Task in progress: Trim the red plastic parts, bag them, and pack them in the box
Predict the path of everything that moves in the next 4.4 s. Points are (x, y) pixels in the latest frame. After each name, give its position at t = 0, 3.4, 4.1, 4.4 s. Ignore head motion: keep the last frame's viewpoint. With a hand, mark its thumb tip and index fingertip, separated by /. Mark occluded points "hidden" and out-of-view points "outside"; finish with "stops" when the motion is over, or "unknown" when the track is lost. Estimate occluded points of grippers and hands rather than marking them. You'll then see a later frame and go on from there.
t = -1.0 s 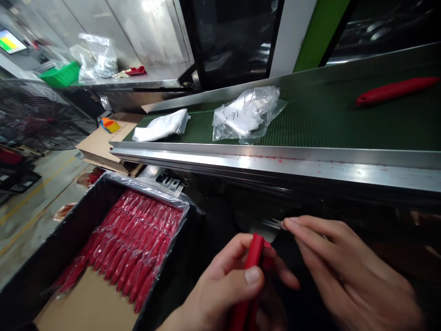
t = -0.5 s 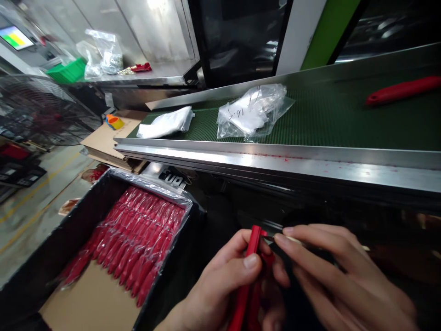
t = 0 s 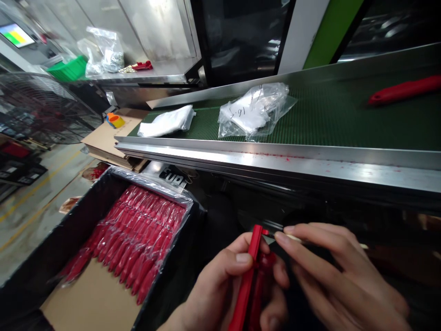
red plastic shell part: (251, 280) (266, 240) (258, 249) (247, 260)
cream-handled trimming knife: (310, 242) (288, 267) (289, 260) (287, 239)
left hand: (249, 251)/(272, 256) (226, 223)/(225, 215) (251, 234)/(250, 210) (248, 235)/(252, 223)
right hand: (302, 258)/(280, 241) (277, 224)/(274, 236) (263, 238)/(261, 236) (270, 242)/(268, 222)

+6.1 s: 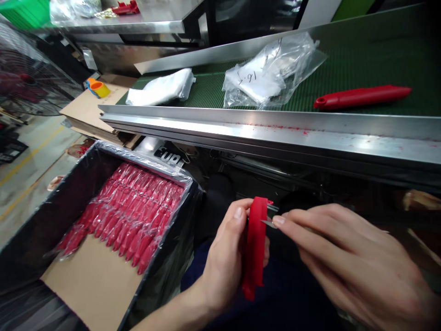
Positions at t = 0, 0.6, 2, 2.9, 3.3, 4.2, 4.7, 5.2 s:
red plastic shell part: (255, 247) (252, 231) (252, 245) (246, 260) (245, 265) (242, 286) (241, 288) (240, 290)
cream-handled trimming knife: (303, 230) (301, 273) (320, 213) (336, 201) (321, 228) (321, 216) (324, 209) (371, 196)
left hand: (239, 205)/(262, 208) (238, 191)/(256, 198) (279, 235)/(258, 202) (273, 256)/(262, 227) (263, 249)/(268, 223) (247, 238)/(288, 248) (247, 243)/(279, 257) (245, 241)/(287, 255)
right hand: (302, 242)/(274, 224) (292, 275)/(262, 268) (307, 225)/(285, 206) (318, 211)/(306, 187) (306, 240)/(284, 223) (321, 241)/(294, 229) (308, 232)/(286, 231) (348, 221)/(357, 205)

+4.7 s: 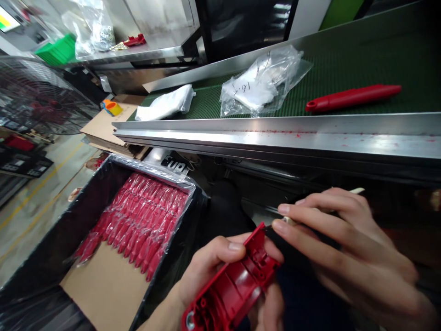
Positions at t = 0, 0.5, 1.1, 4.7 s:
red plastic shell part: (233, 285) (233, 288) (225, 216) (201, 205)
cream-handled trimming knife: (314, 209) (351, 195) (271, 258) outside
left hand: (239, 243)/(271, 257) (240, 242)/(279, 255) (214, 186)/(231, 177) (213, 203)/(211, 191)
right hand: (302, 233)/(276, 230) (339, 220)/(334, 203) (267, 272)/(241, 260) (251, 110)/(256, 123)

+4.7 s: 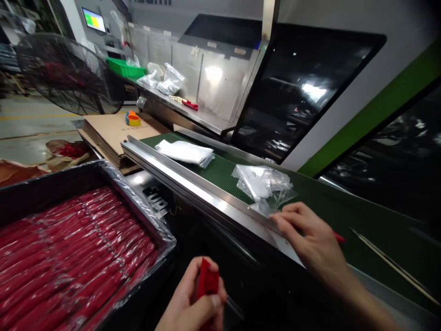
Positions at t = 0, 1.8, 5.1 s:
red plastic shell part: (207, 287) (277, 325) (155, 257)
long red plastic part: (338, 237) (338, 237) (333, 227)
clear plastic sleeve bag: (263, 212) (239, 321) (155, 257)
left hand: (226, 293)/(218, 270) (216, 289)/(217, 282) (156, 237)/(156, 225)
right hand: (276, 218)/(274, 225) outside (352, 238)/(354, 238)

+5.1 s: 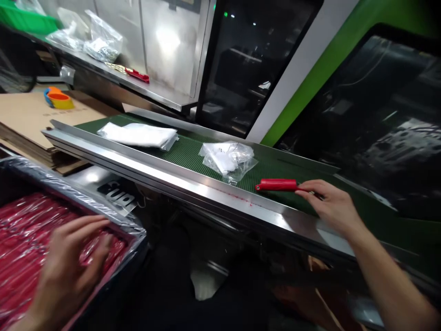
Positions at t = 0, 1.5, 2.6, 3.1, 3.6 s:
long red plastic part: (283, 186) (229, 281) hidden hidden hidden
clear plastic sleeve bag: hidden hidden (217, 160) (215, 162) (222, 182)
left hand: (108, 238)/(105, 224) (186, 277)/(188, 281) unknown
right hand: (297, 192)/(298, 192) (260, 283)/(249, 297) (221, 169)/(223, 167) (219, 164)/(223, 163) (232, 184)/(232, 195)

